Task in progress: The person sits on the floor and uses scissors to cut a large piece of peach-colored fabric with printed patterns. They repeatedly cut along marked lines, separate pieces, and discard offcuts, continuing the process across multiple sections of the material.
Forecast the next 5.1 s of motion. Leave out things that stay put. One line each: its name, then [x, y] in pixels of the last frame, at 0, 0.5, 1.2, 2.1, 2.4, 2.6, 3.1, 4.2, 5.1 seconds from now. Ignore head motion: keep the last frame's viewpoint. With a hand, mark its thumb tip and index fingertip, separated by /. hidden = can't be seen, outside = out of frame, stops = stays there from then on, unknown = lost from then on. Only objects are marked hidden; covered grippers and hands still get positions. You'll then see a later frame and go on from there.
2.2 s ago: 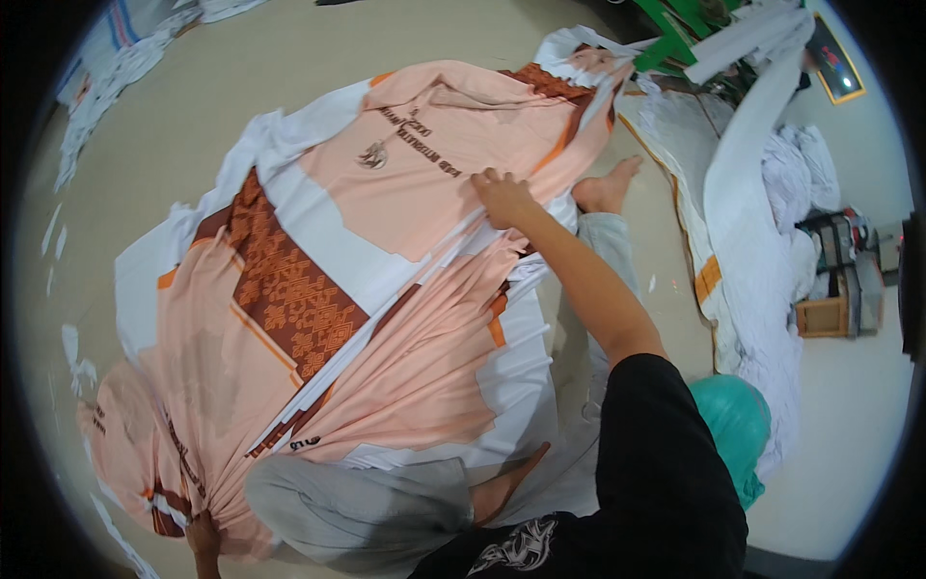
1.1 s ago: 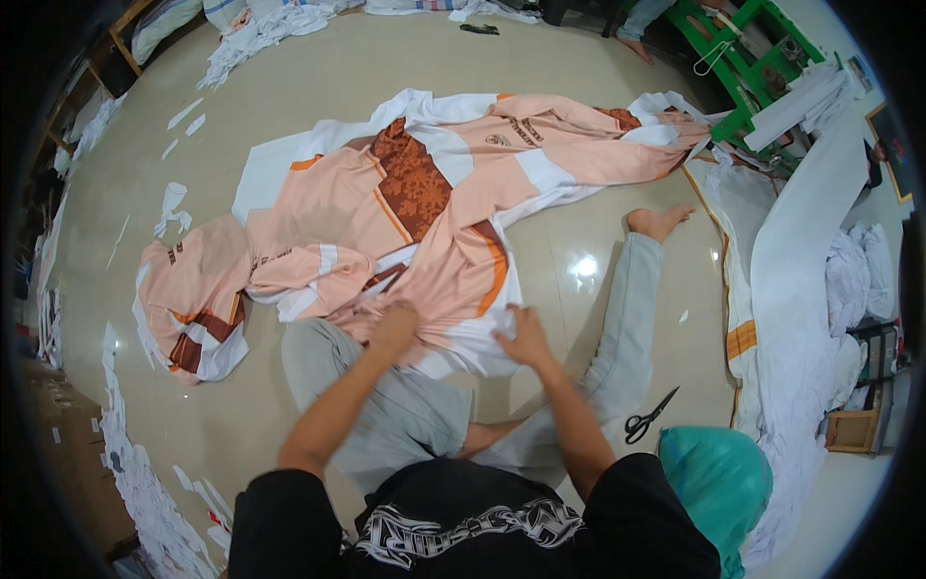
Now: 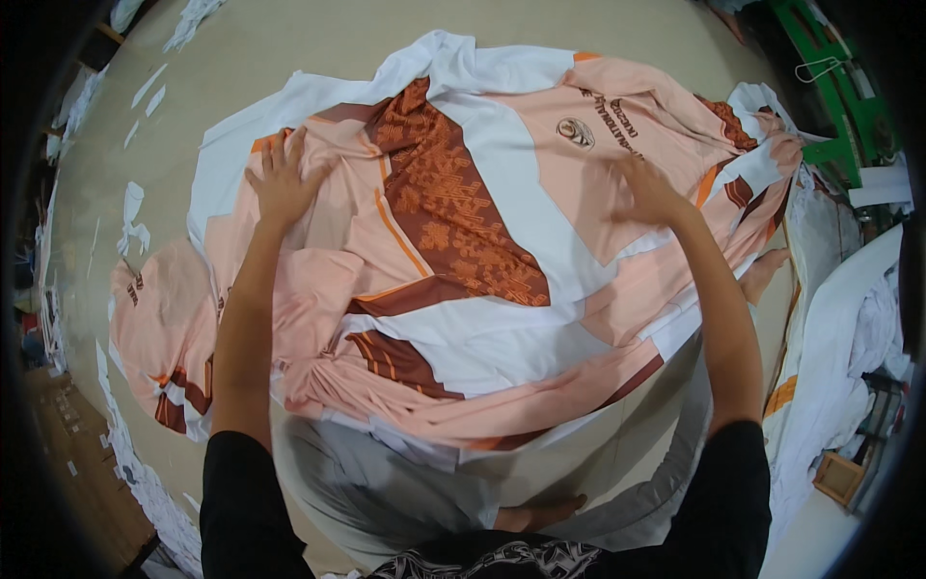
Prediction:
large peach printed fabric: [470, 246] [476, 247] [505, 192] [519, 154] [556, 167] [575, 167] [561, 151] [543, 209] [521, 201]
black scissors: [677, 452] [677, 452] [677, 452] [677, 452] [676, 443] [649, 443] [707, 458] [620, 346] [641, 259]
left hand: [323, 171]/[293, 137] [393, 293]/[390, 264] [399, 80]/[369, 50] [405, 353]/[340, 281] [500, 330]/[497, 275] [581, 315]/[595, 273] [618, 301]/[622, 292] [615, 328]/[624, 317] [625, 339]/[620, 329]
right hand: [600, 219]/[599, 166] [594, 209]/[586, 177] [617, 145]/[633, 114] [600, 360]/[612, 324] [680, 470]/[694, 467] [644, 481]/[662, 483] [723, 493]/[719, 488] [656, 346]/[655, 373] [649, 233]/[654, 265]

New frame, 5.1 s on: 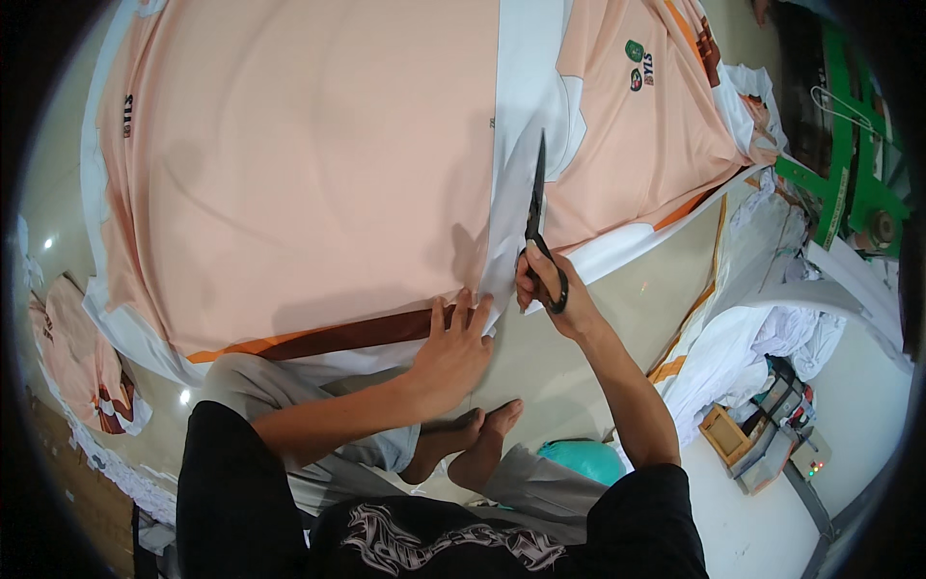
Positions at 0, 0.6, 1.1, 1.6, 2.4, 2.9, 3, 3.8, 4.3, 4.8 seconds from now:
large peach printed fabric: [376, 166] [368, 131] [366, 106] [369, 97] [346, 78] [359, 80] [360, 81] [389, 118] [372, 200] [337, 201]
black scissors: [537, 217] [539, 123] [534, 59] outside outside [607, 84] [616, 166] [619, 284] [498, 349] [470, 295]
left hand: [473, 354]/[472, 337] [464, 360]/[468, 339] [468, 360]/[464, 342] [466, 362]/[468, 336] [469, 357]/[466, 335] [330, 127]/[295, 78] [302, 152]/[263, 105] [213, 224]/[150, 210] [424, 318]/[431, 279] [415, 381]/[421, 370]
right hand: [528, 247]/[525, 281] [531, 147]/[528, 187] [524, 66]/[534, 108] outside/[555, 27] outside [569, 115]/[602, 121] [579, 182]/[612, 182] [592, 284]/[624, 284] [499, 360]/[499, 369] [465, 316]/[485, 328]

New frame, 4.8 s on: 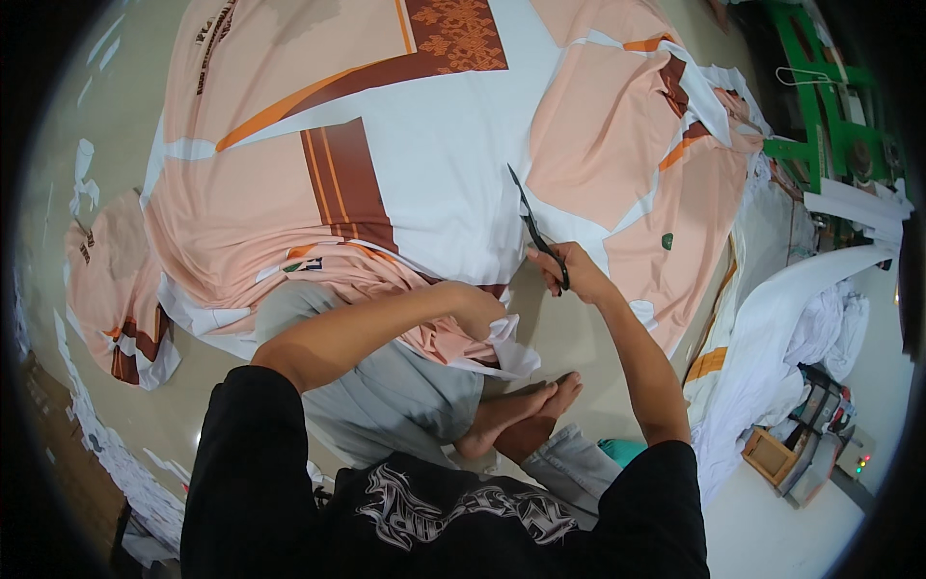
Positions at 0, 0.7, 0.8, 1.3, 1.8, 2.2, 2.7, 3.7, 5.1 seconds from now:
large peach printed fabric: [420, 166] [417, 153] [416, 155] [421, 137] [411, 109] [403, 104] [397, 97] [435, 126] [409, 166]
black scissors: [534, 229] [508, 164] [509, 162] [528, 91] [531, 54] [525, 23] [513, 4] [641, 272] [534, 278]
left hand: [478, 336]/[483, 332] [477, 351]/[482, 337] [476, 352]/[482, 337] [473, 349]/[478, 340] [510, 259]/[503, 217] [468, 225]/[472, 182] [467, 222]/[468, 191] [454, 382]/[462, 376] [376, 185]/[344, 123]
right hand: [530, 252]/[545, 274] [497, 168]/[497, 199] [498, 162]/[497, 195] [528, 89]/[526, 124] [529, 52]/[538, 84] [519, 20]/[534, 49] outside/[518, 22] [624, 272]/[653, 266] [530, 295]/[538, 308]

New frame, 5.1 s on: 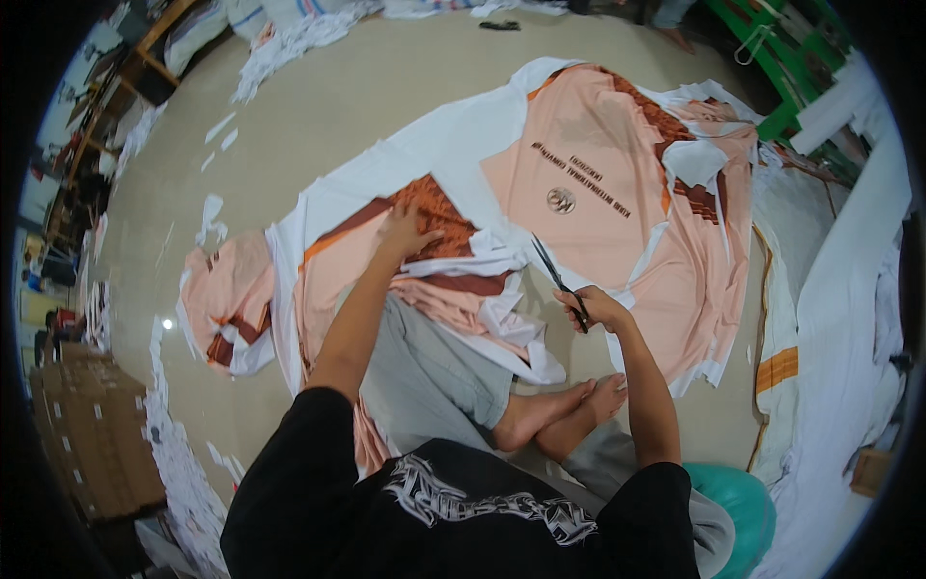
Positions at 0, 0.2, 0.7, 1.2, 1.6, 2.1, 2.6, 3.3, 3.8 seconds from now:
large peach printed fabric: [463, 224] [463, 251] [455, 261] [435, 254] [440, 262] [446, 268] [445, 268] [404, 270] [411, 233]
black scissors: [558, 282] [561, 312] [570, 301] [530, 273] [507, 218] [486, 194] [460, 161] [444, 141] [437, 144]
left hand: [441, 237]/[416, 198] [477, 273]/[451, 213] [474, 310]/[490, 263] [502, 333]/[501, 277] [503, 311]/[508, 280] [504, 317]/[516, 276] [491, 324]/[506, 283] [473, 278]/[470, 255] [466, 236]/[456, 212]
right hand: [555, 293]/[570, 313] [562, 319]/[576, 342] [572, 310]/[589, 334] [524, 284]/[538, 303] [509, 222]/[520, 244] [491, 197]/[508, 216] [464, 151]/[469, 176] [442, 127]/[459, 147] [445, 154]/[444, 160]

